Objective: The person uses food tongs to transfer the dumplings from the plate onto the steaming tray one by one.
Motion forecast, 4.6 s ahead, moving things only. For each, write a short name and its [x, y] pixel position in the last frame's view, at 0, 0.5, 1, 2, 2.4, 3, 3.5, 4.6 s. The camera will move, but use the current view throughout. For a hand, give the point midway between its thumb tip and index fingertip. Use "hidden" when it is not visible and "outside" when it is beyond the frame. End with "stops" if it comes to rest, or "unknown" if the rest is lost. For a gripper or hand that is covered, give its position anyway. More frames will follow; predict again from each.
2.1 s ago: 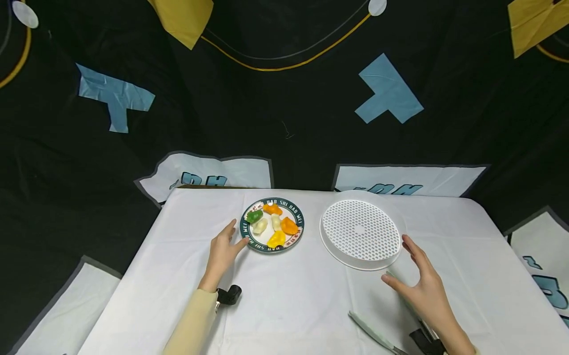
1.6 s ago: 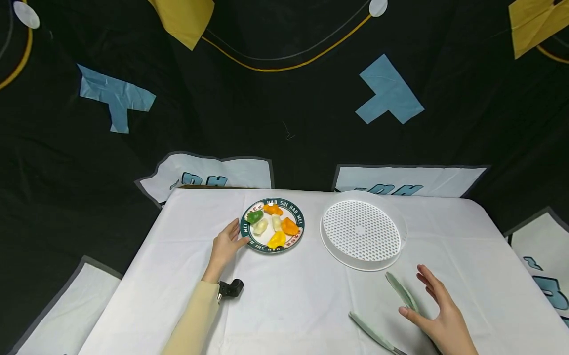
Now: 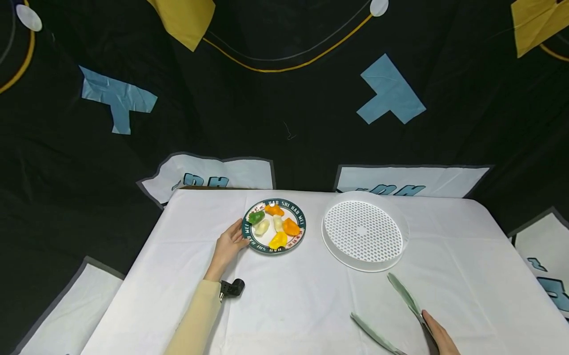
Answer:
green-tipped metal tongs: [409, 333] [409, 332] [379, 309] [336, 277] [329, 265] [324, 246] [321, 236] [322, 232]

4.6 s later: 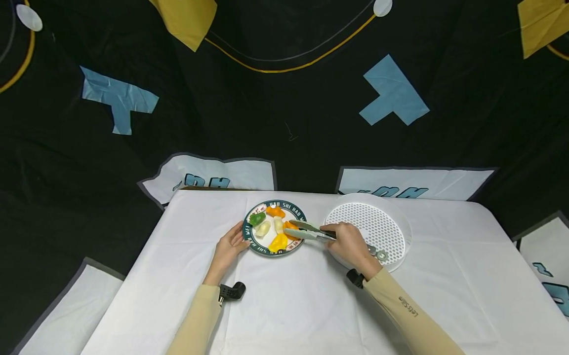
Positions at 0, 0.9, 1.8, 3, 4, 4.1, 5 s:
green-tipped metal tongs: [324, 236] [345, 221] [398, 219] [409, 225] [349, 226] [341, 229] [312, 247]
orange dumpling: [292, 230] [307, 213] [361, 207] [373, 215] stops
right hand: [318, 235] [339, 222] [392, 219] [401, 226] [344, 228] [337, 231] [307, 247]

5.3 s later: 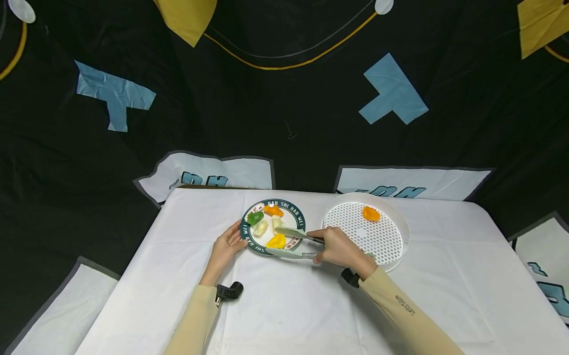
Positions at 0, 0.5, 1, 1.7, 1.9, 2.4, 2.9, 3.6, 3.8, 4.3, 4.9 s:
green-tipped metal tongs: [309, 247] [310, 249] [309, 247] [315, 241] [318, 239] [343, 230] [377, 222] [382, 223] [384, 223] [387, 227] [377, 222]
yellow dumpling: [276, 241] [269, 243] [268, 243] [274, 236] [277, 232] [300, 214] [338, 204] [347, 206] [349, 207] [355, 217] [355, 217]
right hand: [304, 247] [303, 251] [303, 249] [308, 244] [311, 241] [335, 231] [368, 224] [376, 223] [378, 224] [382, 228] [370, 220]

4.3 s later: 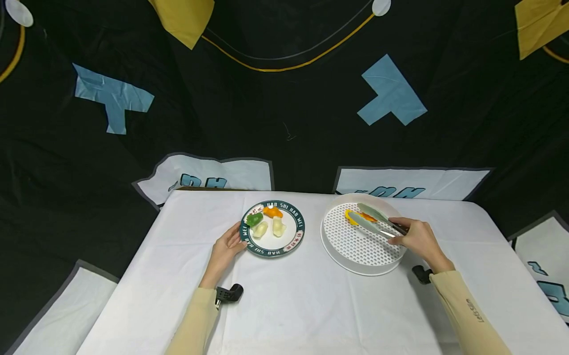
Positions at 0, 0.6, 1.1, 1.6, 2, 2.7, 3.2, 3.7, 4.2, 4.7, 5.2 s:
green-tipped metal tongs: [387, 228] [376, 223] [343, 221] [312, 234] [308, 234] [307, 233] [308, 233] [318, 228] [348, 224] [370, 226] [368, 228]
pale white dumpling: [277, 227] [277, 227] [277, 227] [277, 227] [277, 227] [277, 227] [279, 226] [289, 221] [317, 212] [339, 213] [339, 217]
right hand: [381, 229] [369, 221] [338, 222] [308, 234] [302, 234] [301, 232] [303, 232] [314, 228] [343, 225] [363, 227] [361, 229]

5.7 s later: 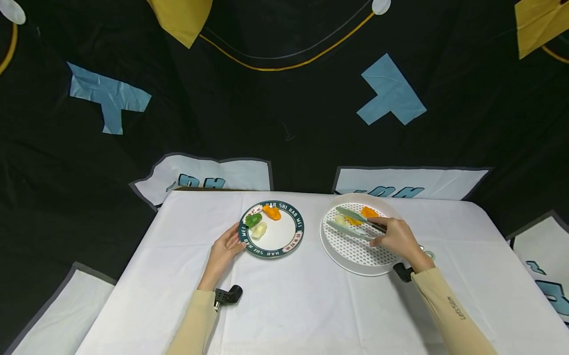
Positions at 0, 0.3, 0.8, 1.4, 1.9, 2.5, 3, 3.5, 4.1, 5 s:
green-tipped metal tongs: [367, 230] [366, 228] [345, 227] [303, 238] [291, 239] [297, 236] [321, 230] [358, 233] [383, 243] [388, 247]
pale white dumpling: [259, 230] [259, 230] [259, 230] [259, 230] [259, 230] [265, 228] [287, 216] [323, 212] [352, 221] [354, 232]
right hand: [362, 230] [362, 228] [340, 229] [299, 239] [286, 239] [293, 238] [316, 232] [352, 233] [380, 244] [381, 247]

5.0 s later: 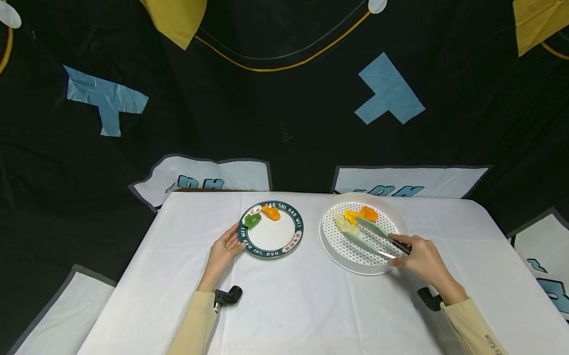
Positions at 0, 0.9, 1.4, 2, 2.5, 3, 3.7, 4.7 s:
green-tipped metal tongs: [388, 247] [333, 229] [306, 229] [299, 223] [298, 222] [299, 220] [327, 219] [392, 240]
orange dumpling: [271, 213] [271, 213] [271, 213] [271, 213] [271, 212] [271, 211] [293, 204] [357, 217]
right hand: [381, 247] [330, 231] [302, 229] [294, 222] [291, 222] [294, 221] [321, 220] [386, 239]

